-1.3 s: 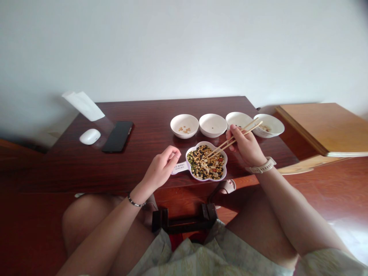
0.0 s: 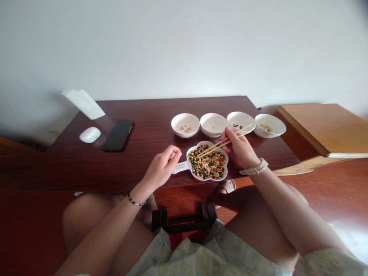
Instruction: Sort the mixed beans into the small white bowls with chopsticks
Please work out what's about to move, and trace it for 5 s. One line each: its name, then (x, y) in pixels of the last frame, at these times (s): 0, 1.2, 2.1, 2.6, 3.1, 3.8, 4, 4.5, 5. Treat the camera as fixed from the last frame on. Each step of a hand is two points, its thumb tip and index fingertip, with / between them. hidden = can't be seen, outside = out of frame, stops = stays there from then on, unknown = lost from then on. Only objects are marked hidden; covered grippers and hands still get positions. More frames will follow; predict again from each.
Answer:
pair of wooden chopsticks: (226, 142) (232, 126) (241, 132) (236, 120) (234, 118) (226, 135) (225, 136) stops
right hand: (226, 128)/(223, 140) (235, 108)/(232, 123) (240, 117)/(235, 133) (242, 102)/(233, 119) (238, 101)/(229, 117) (224, 120)/(222, 134) (223, 121)/(220, 136) (220, 123)/(218, 137) (220, 123)/(218, 137)

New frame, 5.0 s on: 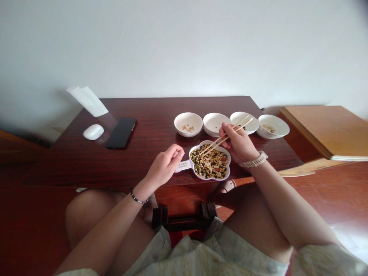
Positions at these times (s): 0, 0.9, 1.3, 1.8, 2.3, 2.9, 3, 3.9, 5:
pair of wooden chopsticks: (226, 136) (228, 136) (228, 136) (232, 134) (229, 134) (230, 135) (230, 135) (228, 137) (234, 133)
right hand: (224, 123)/(221, 136) (227, 121)/(223, 136) (225, 121)/(222, 136) (232, 118)/(229, 133) (231, 118)/(227, 135) (229, 119)/(226, 135) (228, 119)/(225, 136) (226, 123)/(223, 137) (233, 117)/(231, 133)

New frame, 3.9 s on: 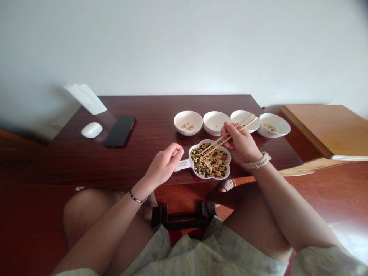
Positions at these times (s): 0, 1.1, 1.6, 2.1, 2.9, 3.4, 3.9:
pair of wooden chopsticks: (228, 136) (234, 132) (292, 117) (272, 137) (303, 135) (296, 153) (297, 151)
right hand: (226, 122)/(223, 136) (234, 116)/(231, 132) (305, 100)/(289, 116) (288, 122)/(269, 136) (311, 116)/(298, 133) (296, 138)/(293, 149) (302, 137)/(298, 147)

